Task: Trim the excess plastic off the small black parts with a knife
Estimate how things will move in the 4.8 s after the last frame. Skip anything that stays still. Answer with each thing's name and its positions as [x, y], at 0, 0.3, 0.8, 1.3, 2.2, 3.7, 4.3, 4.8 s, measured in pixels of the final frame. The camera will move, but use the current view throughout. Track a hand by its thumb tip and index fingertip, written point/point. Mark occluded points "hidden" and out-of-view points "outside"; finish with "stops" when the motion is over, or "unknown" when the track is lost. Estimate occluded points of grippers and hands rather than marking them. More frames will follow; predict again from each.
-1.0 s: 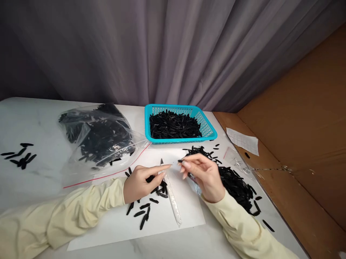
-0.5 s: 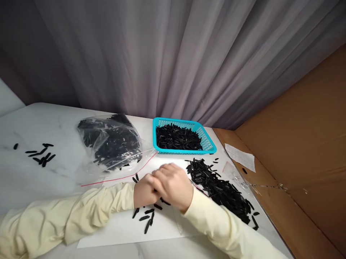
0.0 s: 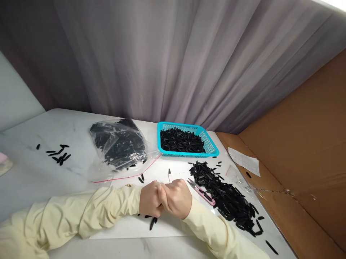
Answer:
left hand: [164, 202]/[162, 206] [169, 177]/[173, 183] [169, 171]/[176, 168] [172, 174]/[177, 174] [172, 174]/[177, 176] [172, 176]/[176, 174] stops
right hand: [159, 187]/[162, 196] [167, 165]/[166, 173] [167, 188]/[168, 192] [170, 187]/[169, 195] [181, 180]/[179, 191] [181, 175]/[182, 175] [182, 174]/[179, 180] [182, 175]/[178, 180]

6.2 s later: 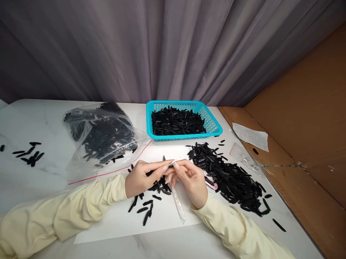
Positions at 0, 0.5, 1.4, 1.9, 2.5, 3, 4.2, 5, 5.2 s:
small black plastic part: [171, 165] [172, 165] [171, 166] [171, 166] [170, 166] [169, 165] [169, 164] [186, 131] hidden
handful of black plastic parts: [149, 173] [149, 173] [149, 173] [149, 174] [149, 174] [149, 174] [151, 173] [152, 166] [151, 166]
left hand: [164, 167]/[173, 161] [165, 167]/[172, 162] [164, 166]/[172, 164] [163, 167]/[171, 163] [163, 166]/[172, 159] [163, 167]/[171, 157] [165, 167]/[171, 156] [161, 157]/[167, 151] [158, 155]/[166, 150]
right hand: [174, 164]/[170, 169] [176, 162]/[173, 169] [176, 165]/[170, 170] [175, 164]/[172, 170] [174, 166]/[171, 168] [174, 166]/[172, 165] [173, 167]/[170, 162] [191, 134]/[191, 130] [173, 134]/[172, 133]

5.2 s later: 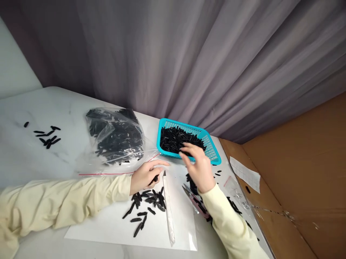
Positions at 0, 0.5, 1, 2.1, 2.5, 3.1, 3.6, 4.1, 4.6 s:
small black plastic part: hidden hidden [161, 189] [174, 181] [173, 177] [172, 180] [172, 184] [172, 180] [172, 178]
left hand: [164, 168]/[170, 165] [165, 171]/[172, 172] [169, 177]/[173, 178] [172, 180]/[173, 180] [171, 178]/[174, 176] [169, 182]/[175, 178] [169, 181]/[176, 178] [169, 180]/[174, 177] [170, 180]/[173, 177]
right hand: [181, 153]/[180, 152] [159, 183]/[161, 191] [164, 192]/[164, 205] [177, 182]/[175, 193] [177, 181]/[174, 185] [177, 178]/[170, 177] [174, 183]/[167, 181] [173, 185]/[170, 175] [176, 183]/[175, 180]

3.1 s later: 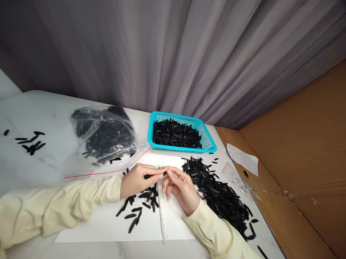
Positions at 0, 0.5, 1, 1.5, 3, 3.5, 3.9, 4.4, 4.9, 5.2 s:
right hand: [168, 171]/[162, 170] [165, 176]/[158, 174] [165, 178]/[162, 168] [168, 175]/[167, 172] [172, 174]/[168, 180] [172, 174]/[169, 180] [171, 174]/[168, 181] [171, 174]/[166, 180] [171, 173]/[167, 182] [171, 174]/[167, 184]

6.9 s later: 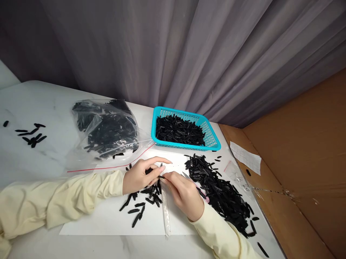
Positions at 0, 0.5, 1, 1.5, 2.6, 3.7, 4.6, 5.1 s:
handful of black plastic parts: [149, 170] [149, 171] [148, 170] [148, 171] [147, 173] [152, 178] [154, 178] [151, 172]
left hand: [164, 168]/[171, 164] [163, 168]/[170, 163] [163, 168]/[169, 163] [162, 169]/[170, 162] [162, 171]/[169, 164] [164, 161]/[170, 164] [165, 162]/[172, 165] [166, 169]/[172, 163]
right hand: [166, 181]/[161, 182] [165, 178]/[161, 181] [165, 177]/[161, 184] [167, 177]/[163, 183] [165, 178]/[162, 184] [159, 182]/[155, 176] [161, 180]/[158, 172] [160, 179]/[161, 175]

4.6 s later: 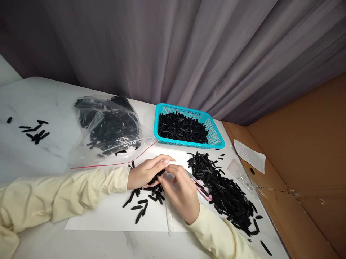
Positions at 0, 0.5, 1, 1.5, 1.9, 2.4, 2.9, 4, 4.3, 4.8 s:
handful of black plastic parts: [157, 176] [154, 170] [153, 167] stops
left hand: [168, 160]/[175, 163] [170, 167]/[175, 161] [168, 166]/[173, 160] [168, 164]/[172, 157] [168, 163]/[172, 157] [168, 164]/[172, 156] [167, 165]/[172, 156] [167, 166]/[173, 158] [166, 165]/[173, 157] [166, 165]/[172, 154]
right hand: [164, 178]/[161, 170] [163, 177]/[164, 173] [167, 172]/[163, 182] [169, 170]/[166, 180] [169, 170]/[165, 181] [170, 169]/[167, 179] stops

